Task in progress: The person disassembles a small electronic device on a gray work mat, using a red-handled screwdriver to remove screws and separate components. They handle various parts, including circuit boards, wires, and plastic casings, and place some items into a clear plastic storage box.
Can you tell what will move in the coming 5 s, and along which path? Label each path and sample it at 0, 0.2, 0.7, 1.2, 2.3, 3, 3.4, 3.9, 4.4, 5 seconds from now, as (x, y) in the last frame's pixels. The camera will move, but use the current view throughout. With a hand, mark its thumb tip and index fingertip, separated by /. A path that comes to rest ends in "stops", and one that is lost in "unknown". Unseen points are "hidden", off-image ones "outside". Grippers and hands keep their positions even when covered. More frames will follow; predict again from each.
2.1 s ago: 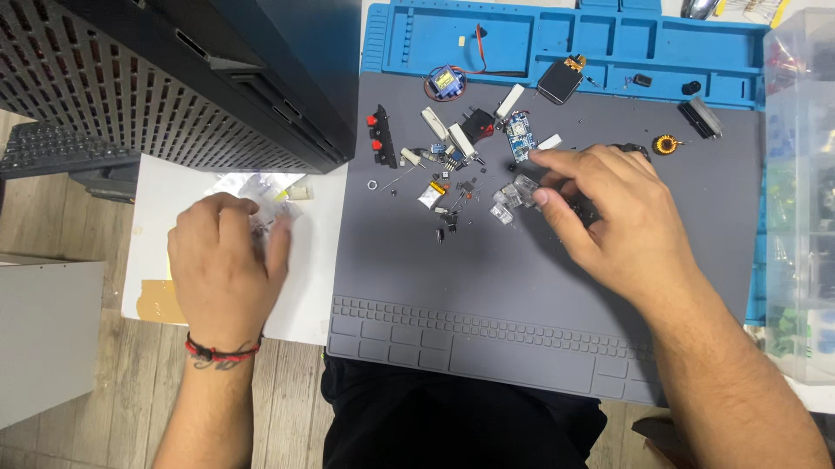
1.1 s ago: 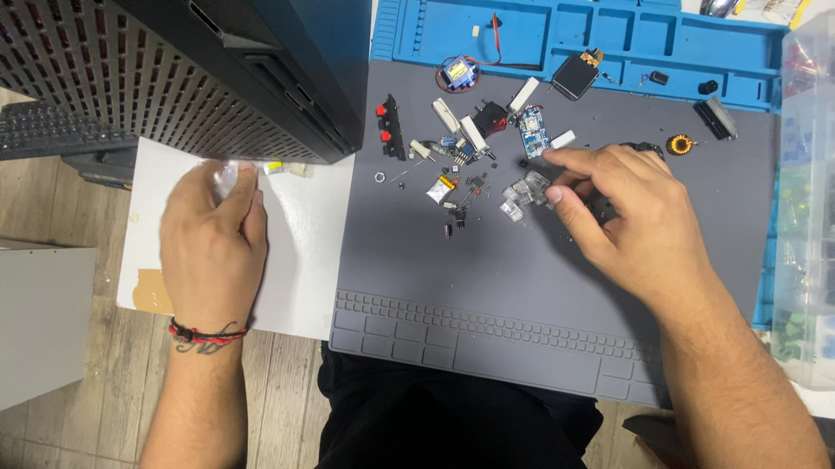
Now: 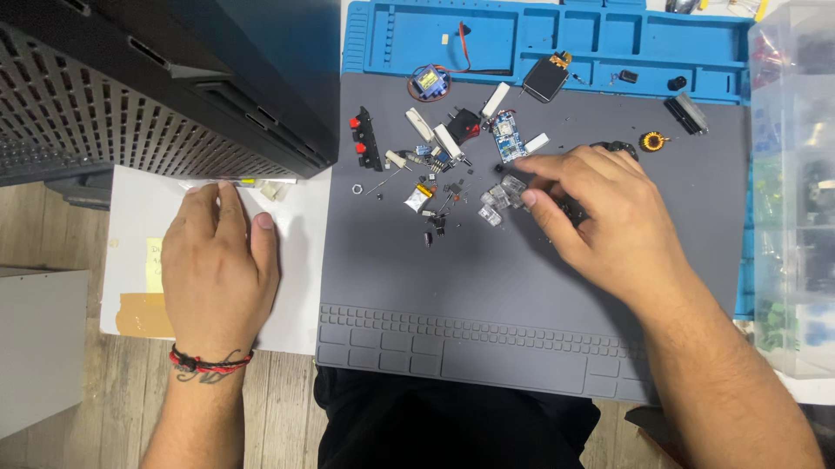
bunch of clear plastic connectors: (509, 191) (509, 191) (509, 191) (513, 197) (514, 201) (513, 209) stops
left hand: (261, 215)/(230, 182) (281, 224)/(253, 196) (446, 169)/(499, 122) (505, 228)/(491, 183) (507, 237)/(483, 215) (496, 238)/(484, 214) (457, 174)/(474, 169) (496, 230)/(470, 212) (501, 231)/(478, 214) (498, 227)/(481, 212)
right hand: (529, 193)/(520, 168) (529, 192)/(519, 170) (530, 199)/(515, 170) (517, 216)/(511, 174) (526, 211)/(530, 198) (512, 231)/(509, 195) (541, 194)/(499, 184) (515, 225)/(502, 192) (515, 223)/(513, 210) (517, 219)/(510, 204)

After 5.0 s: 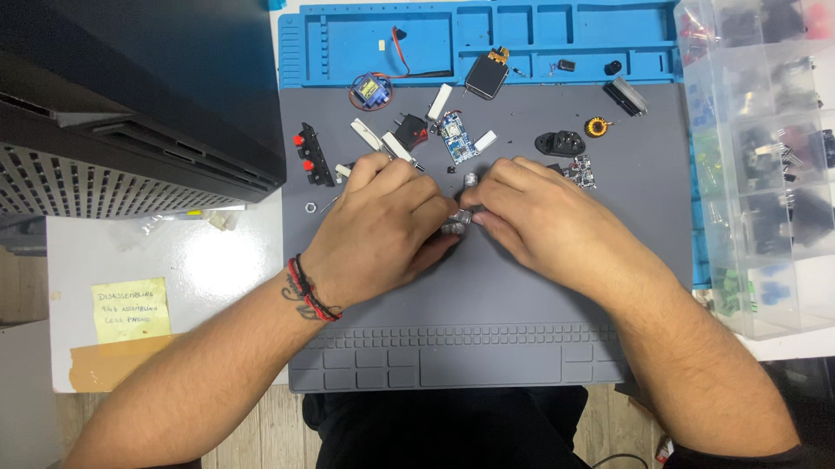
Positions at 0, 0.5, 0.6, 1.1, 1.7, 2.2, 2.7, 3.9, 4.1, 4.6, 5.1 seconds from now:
bunch of clear plastic connectors: (470, 212) (469, 210) (465, 206) (470, 206) (482, 192) (493, 180) (500, 168) outside outside hidden hidden
left hand: (458, 229)/(439, 215) (450, 228)/(437, 216) (448, 227)/(441, 214) (462, 242)/(466, 207) (457, 231)/(453, 219) (433, 225)/(465, 215) (440, 230)/(457, 215) (444, 240)/(466, 227) (434, 238)/(464, 224) (423, 235)/(462, 227) (425, 236)/(464, 226)
right hand: (476, 218)/(468, 203) (478, 219)/(463, 202) (478, 224)/(460, 196) (474, 223)/(466, 182) (466, 214)/(475, 208) (497, 190)/(490, 179) (507, 167)/(511, 175) outside outside outside outside

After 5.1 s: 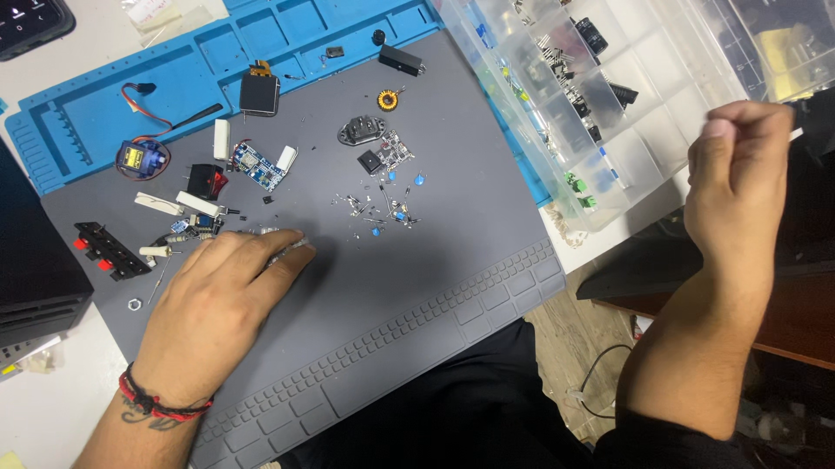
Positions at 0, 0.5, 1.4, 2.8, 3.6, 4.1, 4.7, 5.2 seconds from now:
left hand: (272, 274)/(306, 248) (266, 270)/(301, 241) (243, 247)/(226, 234) (92, 234)/(133, 192) (196, 237)/(164, 185) (154, 226)/(182, 196) (194, 217)/(199, 210) (187, 216)/(194, 210)
right hand: (721, 120)/(719, 119) (721, 151)/(725, 121) (553, 216)/(557, 206) (324, 209)/(363, 200) (340, 181)/(342, 160) (322, 218)/(314, 204) (323, 215)/(316, 202) (324, 210)/(318, 195)

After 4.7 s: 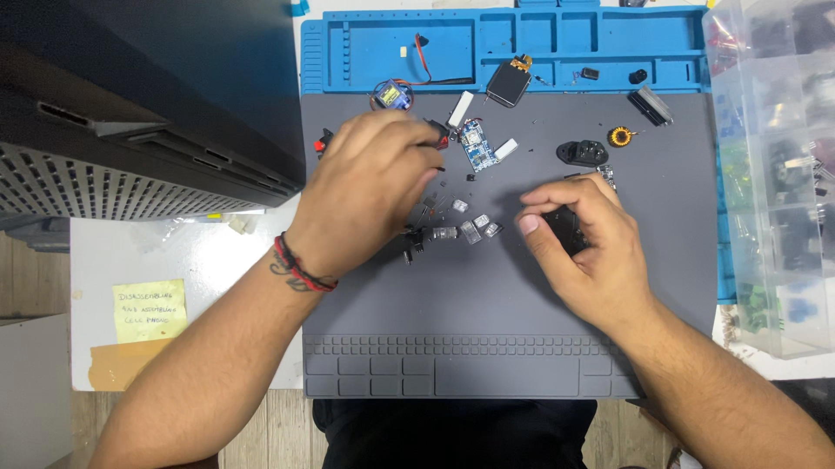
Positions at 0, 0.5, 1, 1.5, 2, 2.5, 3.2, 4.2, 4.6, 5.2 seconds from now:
small clear plastic connector: (481, 220) (481, 220) (481, 220) (481, 220) (481, 220) (477, 223) (500, 225) (498, 231) (488, 232) (596, 228)
left hand: (431, 168)/(435, 164) (425, 165)/(440, 163) (426, 173)/(441, 172) (431, 168)/(438, 164) (430, 173)/(440, 169) (432, 177)/(444, 172) (478, 238)/(468, 233) (470, 219)/(482, 220) (479, 233)/(483, 224) (478, 237)/(489, 220)
right hand: (527, 216)/(527, 202) (533, 213)/(534, 197) (530, 214)/(532, 197) (529, 215)/(530, 196) (523, 217)/(523, 200) (484, 242)/(477, 213) (504, 231)/(501, 218) (494, 241)/(499, 224) (504, 240)/(501, 229) (605, 238)/(607, 212)

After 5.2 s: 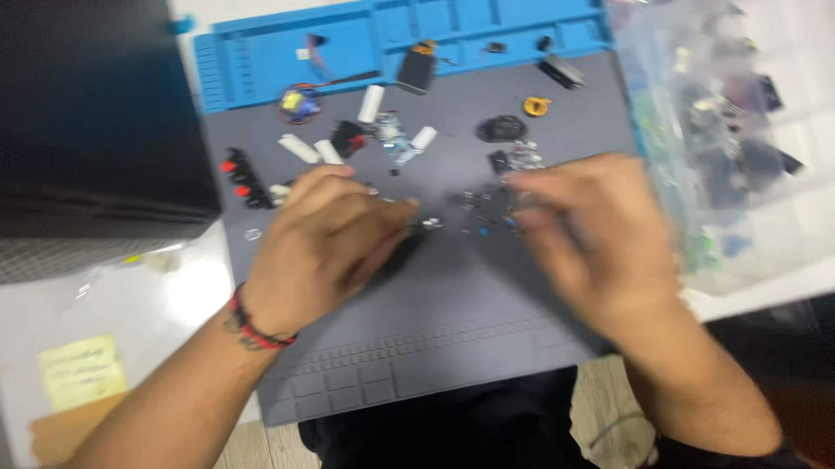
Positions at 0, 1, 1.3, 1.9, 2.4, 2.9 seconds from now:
small clear plastic connector: (431, 223) (431, 223) (434, 224) (444, 220) (462, 206) (472, 195)
left hand: (407, 232)/(413, 214) (405, 217)/(405, 207) (408, 229)/(404, 214) (396, 243)/(379, 178) (383, 236)/(362, 231) (412, 222)/(393, 219)
right hand: (531, 210)/(525, 185) (643, 236)/(651, 217) (449, 240)/(442, 214) (445, 221)/(446, 217) (465, 211)/(466, 203) (468, 203)/(477, 187)

